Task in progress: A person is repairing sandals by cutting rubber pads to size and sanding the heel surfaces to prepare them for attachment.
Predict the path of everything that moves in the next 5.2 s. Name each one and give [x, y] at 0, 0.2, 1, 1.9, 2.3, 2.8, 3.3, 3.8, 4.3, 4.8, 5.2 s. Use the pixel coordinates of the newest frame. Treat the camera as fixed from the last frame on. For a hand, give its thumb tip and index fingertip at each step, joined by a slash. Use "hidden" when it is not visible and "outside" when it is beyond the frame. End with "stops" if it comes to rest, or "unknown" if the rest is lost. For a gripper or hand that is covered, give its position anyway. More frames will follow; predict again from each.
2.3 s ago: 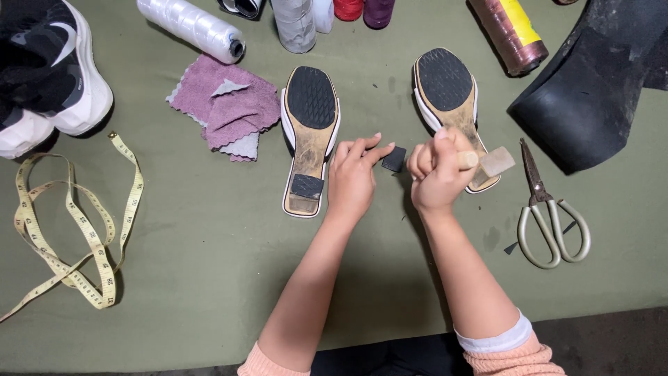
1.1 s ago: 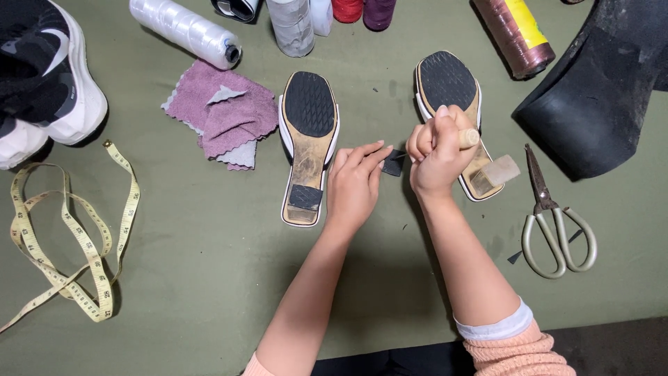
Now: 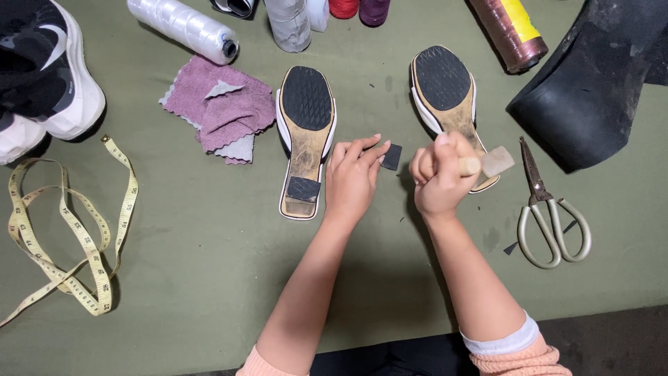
wooden-handled awl: [449, 167] [461, 145] [438, 138] [451, 134] [442, 141] [472, 167] [458, 173] [440, 167] [442, 162] stops
small black rubber pad: [390, 157] [391, 157] [390, 157] [391, 157] [390, 158] [383, 150] [376, 147] [383, 150] [383, 151] [392, 157] [392, 157]
scuffed black rubber pad: [303, 189] [303, 189] [303, 189] [303, 189] [303, 189] [303, 189] [303, 189] [303, 189] [303, 189] [288, 190] [292, 192]
left hand: [383, 156]/[387, 147] [383, 158]/[387, 148] [383, 158]/[386, 147] [382, 157]/[386, 147] [383, 157]/[386, 148] [379, 154]/[384, 138] [390, 160]/[369, 137] [381, 161]/[372, 144] [382, 159]/[372, 141] [364, 222]/[372, 188] [251, 278]/[243, 262]
right hand: [440, 136]/[438, 167] [465, 112]/[457, 141] [432, 105]/[429, 134] [447, 99]/[442, 129] [437, 106]/[432, 137] [498, 142]/[472, 154] [460, 175]/[459, 136] [423, 157]/[429, 144] [426, 149]/[430, 143] [436, 153]/[435, 146] [438, 152]/[433, 150]

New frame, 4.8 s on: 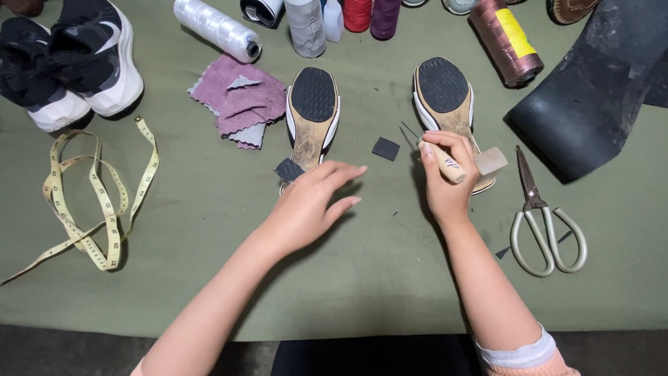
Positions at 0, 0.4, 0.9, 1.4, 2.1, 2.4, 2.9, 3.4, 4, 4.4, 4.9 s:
wooden-handled awl: [438, 158] [437, 155] [441, 158] [448, 155] [460, 143] [435, 131] [443, 131] [433, 135] [426, 137] [425, 141] [425, 147]
left hand: [355, 203]/[365, 172] [246, 246]/[240, 229] [388, 165]/[383, 150] [399, 164]/[380, 135] [386, 167]/[383, 139] [385, 166]/[384, 136] [386, 163]/[387, 139] [388, 163]/[389, 141] [383, 151]/[388, 144] stops
right hand: [427, 144]/[427, 139] [428, 144]/[425, 142] [436, 142]/[427, 142] [448, 137]/[436, 142] [480, 118]/[454, 140] [444, 100]/[427, 125] [445, 104]/[431, 129] [432, 106]/[424, 134] [415, 106]/[417, 136] [416, 107]/[411, 138] [413, 117]/[415, 147]

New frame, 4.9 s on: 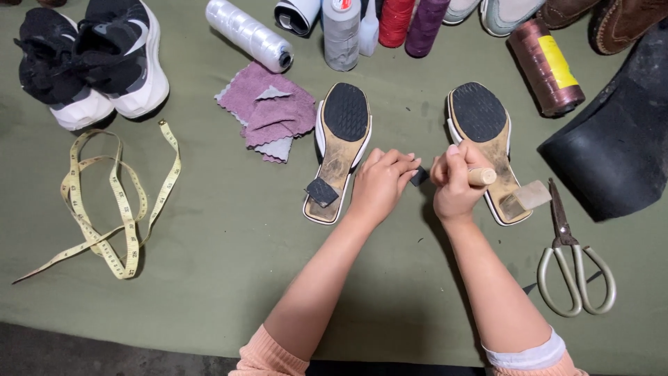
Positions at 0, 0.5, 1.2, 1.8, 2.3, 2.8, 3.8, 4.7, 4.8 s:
wooden-handled awl: [461, 176] [467, 165] [482, 167] [469, 174] [471, 178] [474, 173] [480, 177] [471, 178] [471, 177]
right hand: [451, 145]/[450, 175] [462, 140]/[468, 165] [478, 139]/[476, 163] [461, 142]/[458, 169] [460, 152]/[459, 180] [467, 143]/[465, 169] [469, 147]/[467, 174] [460, 152]/[458, 178] [461, 151]/[459, 177]

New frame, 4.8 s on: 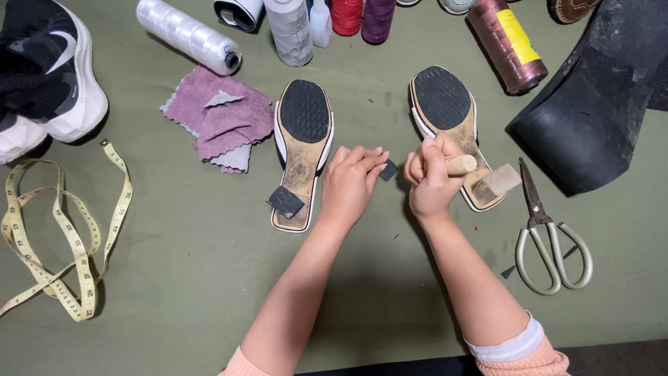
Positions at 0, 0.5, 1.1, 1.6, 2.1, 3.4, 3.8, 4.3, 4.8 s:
wooden-handled awl: [440, 167] [438, 157] [435, 168] [437, 164] [438, 162] [439, 156] [440, 174] [442, 177] [454, 166]
right hand: [427, 140]/[428, 168] [430, 126]/[429, 154] [425, 137]/[425, 166] [423, 136]/[426, 163] [426, 131]/[426, 159] [436, 124]/[432, 150] [432, 139]/[432, 170] [428, 145]/[430, 173] [451, 134]/[447, 156]

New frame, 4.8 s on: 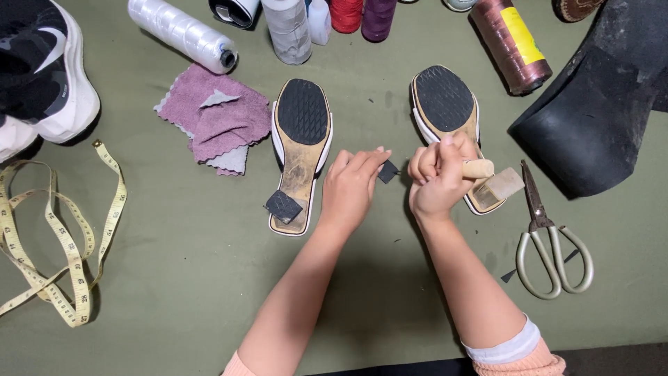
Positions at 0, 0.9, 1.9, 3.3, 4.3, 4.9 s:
wooden-handled awl: [453, 170] [439, 175] [450, 170] [438, 174] [442, 173] [461, 171]
right hand: [451, 137]/[446, 160] [431, 140]/[429, 167] [439, 143]/[438, 169] [428, 144]/[428, 172] [429, 145]/[431, 171] [457, 140]/[453, 161]

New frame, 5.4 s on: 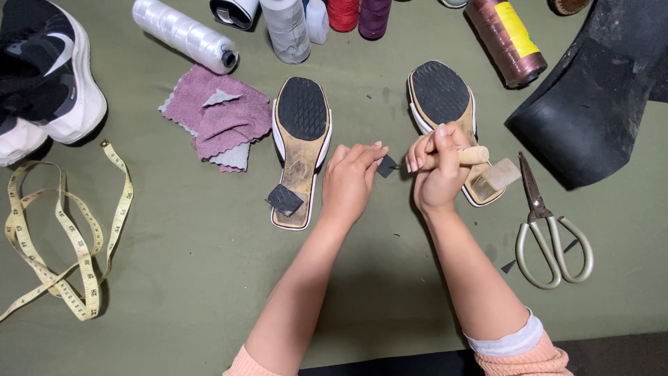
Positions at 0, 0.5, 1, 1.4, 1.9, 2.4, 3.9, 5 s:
wooden-handled awl: [445, 160] [438, 205] [429, 206] [434, 209] [435, 211] [433, 209] [439, 209] [447, 150]
right hand: [441, 129]/[433, 149] [424, 186]/[422, 184] [420, 195]/[422, 189] [429, 194]/[426, 193] [427, 196]/[425, 193] [426, 192]/[425, 190] [433, 192]/[428, 193] [448, 118]/[435, 127]

